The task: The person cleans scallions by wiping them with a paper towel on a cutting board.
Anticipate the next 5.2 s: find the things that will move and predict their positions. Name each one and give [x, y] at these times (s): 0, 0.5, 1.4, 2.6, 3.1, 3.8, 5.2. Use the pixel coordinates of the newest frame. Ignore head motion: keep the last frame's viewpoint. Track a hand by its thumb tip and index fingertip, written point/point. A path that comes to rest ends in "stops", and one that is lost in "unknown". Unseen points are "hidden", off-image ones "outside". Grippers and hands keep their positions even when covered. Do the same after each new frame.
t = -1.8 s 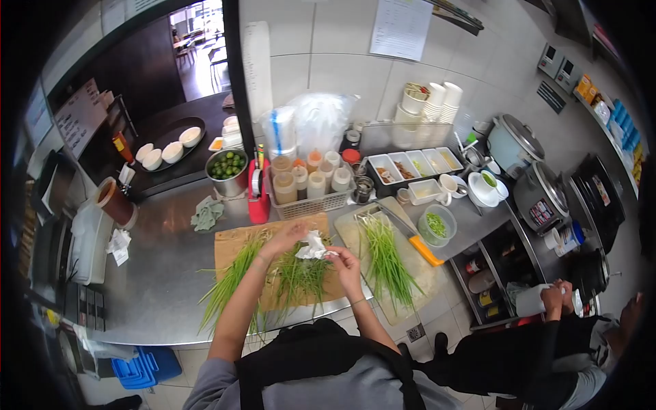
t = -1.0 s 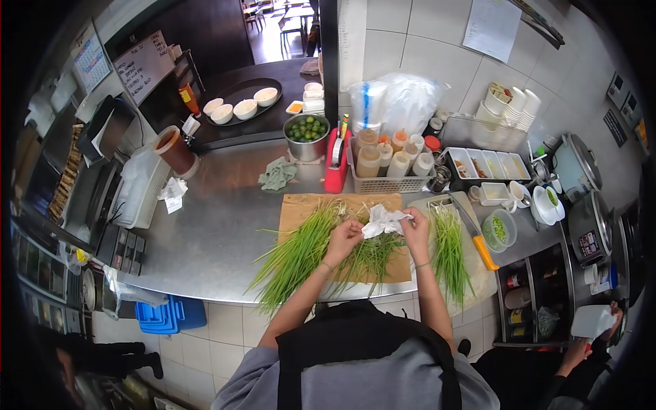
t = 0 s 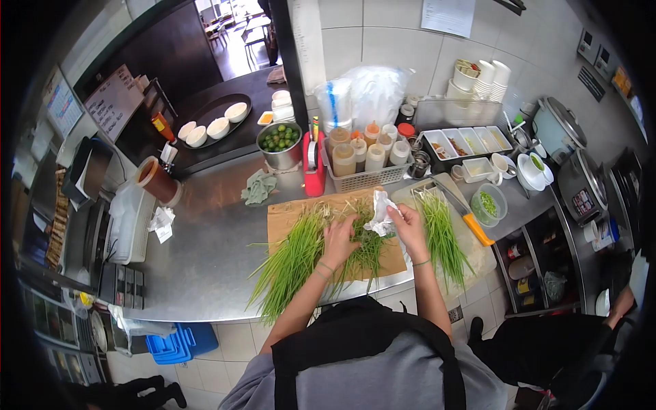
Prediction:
crumpled white paper towel: [381, 214] [381, 218] [382, 216] [357, 233] [366, 228] [358, 229] [368, 234]
green scallion stalk: hidden hidden [312, 249] [338, 238] [342, 241] [340, 237] [344, 249]
left hand: [354, 239]/[357, 221] [302, 233]/[299, 230] [336, 234]/[337, 227] [345, 232]/[345, 231] [339, 244]/[339, 242] [341, 235]/[343, 230] [347, 245]/[347, 245]
right hand: [389, 208]/[389, 218] [390, 213]/[388, 220] [395, 209]/[391, 208] [359, 224]/[359, 221] [371, 213]/[370, 215] [367, 217]/[358, 217] [370, 216]/[367, 216]

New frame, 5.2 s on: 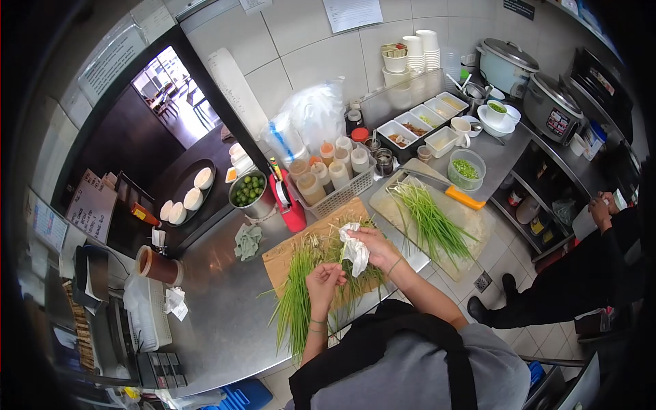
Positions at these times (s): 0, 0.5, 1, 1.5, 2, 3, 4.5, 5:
crumpled white paper towel: [354, 249] [369, 236] [349, 262] [349, 259] [365, 232] [390, 267] [395, 238] [348, 250]
green scallion stalk: [337, 271] [330, 267] [336, 261] [338, 260] [334, 261] [332, 241] hidden hidden
left hand: [338, 267]/[338, 266] [330, 266]/[330, 266] [340, 259]/[336, 256] [337, 261]/[336, 261] [333, 262]/[334, 262] [293, 225]/[296, 222] [374, 232]/[373, 222] [290, 263]/[288, 267]
right hand: [349, 232]/[347, 232] [371, 220]/[363, 221] [344, 250]/[341, 251] [344, 246]/[342, 247] [364, 217]/[361, 217] [378, 262]/[373, 260] [392, 227]/[390, 226] [345, 247]/[351, 244]

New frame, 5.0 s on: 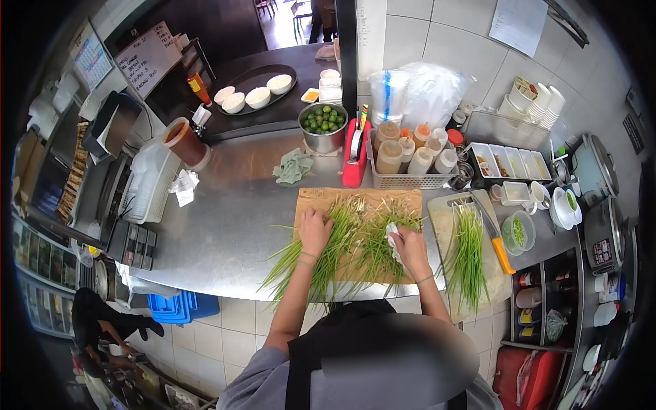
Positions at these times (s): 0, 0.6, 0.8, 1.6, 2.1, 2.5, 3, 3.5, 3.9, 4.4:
crumpled white paper towel: [394, 240] [392, 248] [378, 253] [403, 237] [384, 258] [390, 253] [400, 245] [411, 243] [393, 258] [402, 270]
green scallion stalk: hidden [327, 238] [347, 248] [368, 249] [369, 259] [370, 258] [375, 258] [371, 248] [378, 242] [388, 238]
left hand: [329, 216]/[324, 218] [332, 223]/[332, 224] [348, 232]/[349, 232] [365, 250]/[366, 252] [371, 249]/[373, 251] [369, 246]/[371, 249] [375, 253]/[376, 255] [369, 244]/[372, 247] [375, 232]/[374, 230] [383, 208]/[384, 207]
right hand: [393, 235]/[400, 236] [391, 236]/[390, 240] [375, 235]/[372, 238] [408, 220]/[406, 220] [385, 239]/[382, 240] [396, 234]/[391, 236] [403, 230]/[401, 228] [417, 227]/[415, 226] [389, 242]/[387, 243] [393, 263]/[393, 261]

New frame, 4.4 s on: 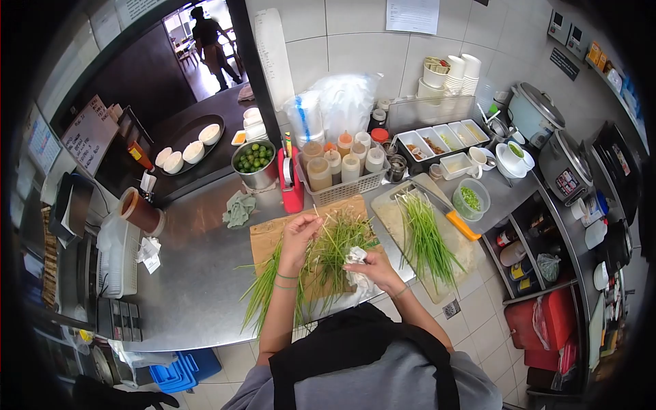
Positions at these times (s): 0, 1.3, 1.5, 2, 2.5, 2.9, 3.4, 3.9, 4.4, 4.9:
crumpled white paper towel: [358, 271] [450, 310] [441, 304] [358, 253] [358, 246] [366, 250] [347, 253] [354, 254] [348, 248] [354, 249]
green scallion stalk: [334, 246] [427, 233] hidden hidden hidden hidden hidden hidden hidden hidden
green scallion stalk: hidden hidden hidden hidden hidden hidden hidden [282, 255] [326, 237] [335, 250]
left hand: [319, 221]/[320, 220] [420, 194]/[418, 194] [425, 207]/[418, 202] [357, 254]/[356, 255] [300, 248]/[295, 244] [288, 245]/[285, 243] [281, 239]/[277, 237] [289, 239]/[287, 238] [327, 234]/[325, 231] [335, 251]/[334, 250]
right hand: [347, 267]/[347, 266] [441, 305]/[444, 307] [433, 295]/[436, 295] [360, 245]/[362, 241] [361, 246]/[371, 246] [363, 241]/[370, 239] [352, 245]/[358, 239] [346, 246]/[352, 238] [349, 237]/[345, 234] [348, 240]/[354, 244]

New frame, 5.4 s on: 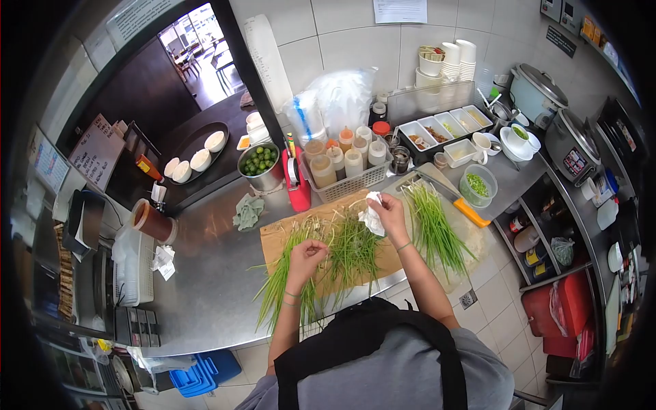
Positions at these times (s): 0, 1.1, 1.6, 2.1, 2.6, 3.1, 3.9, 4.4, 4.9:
crumpled white paper towel: [373, 214] [350, 247] [356, 240] [342, 235] [350, 250] [352, 235] [355, 259] [360, 255] [368, 266]
green scallion stalk: [325, 251] [317, 222] [306, 218] [333, 221] [306, 226] [320, 229] [315, 227] [325, 210] [416, 213]
left hand: [326, 250]/[325, 249] [289, 204]/[291, 202] [276, 210]/[277, 208] [324, 216]/[326, 214] [265, 205]/[267, 204] [297, 230]/[299, 230] [290, 189]/[294, 188] [295, 163]/[300, 161] [411, 168]/[417, 170]
right hand: [369, 201]/[369, 203] [342, 243]/[347, 239] [352, 235]/[354, 230] [334, 224]/[337, 224] [346, 247]/[351, 242] [349, 235]/[347, 227] [338, 253]/[332, 242] [350, 237]/[347, 237] [361, 238]/[361, 234]

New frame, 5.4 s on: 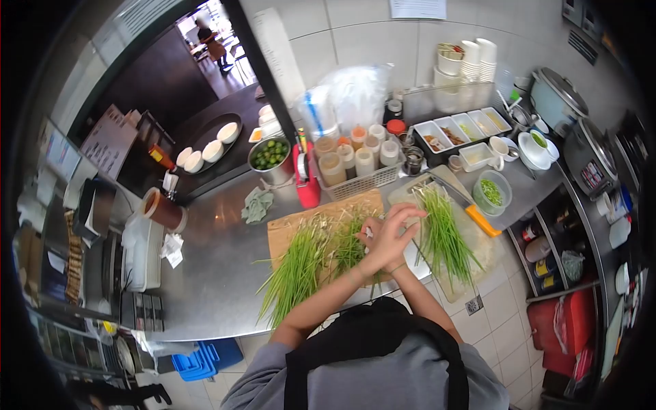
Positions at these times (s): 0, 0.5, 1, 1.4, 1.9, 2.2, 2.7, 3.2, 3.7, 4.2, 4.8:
crumpled white paper towel: [367, 235] [353, 237] [363, 241] [350, 253] [368, 237] [375, 232] [351, 254] [355, 256] [354, 255] [356, 246] [346, 248]
green scallion stalk: hidden hidden [290, 253] [324, 250] [324, 249] [310, 254] [329, 244] [330, 246] [327, 251] [327, 245] [332, 239]
left hand: [417, 226]/[420, 213] [302, 244]/[298, 239] [294, 235]/[296, 235] [334, 245]/[334, 242] [325, 251]/[323, 245] [311, 255]/[311, 249] [329, 244]/[330, 240] [328, 241]/[329, 238] [325, 241]/[316, 236] [332, 241]/[323, 237] [338, 239]/[339, 235]
right hand: [365, 236]/[365, 229] [360, 234]/[359, 228] [358, 233]/[360, 225] [337, 238]/[339, 242] [361, 218]/[361, 217] [369, 211]/[369, 209] [339, 235]/[338, 235] [339, 239]/[340, 238] [340, 239]/[340, 237] [349, 229]/[347, 226] [346, 232]/[344, 229]

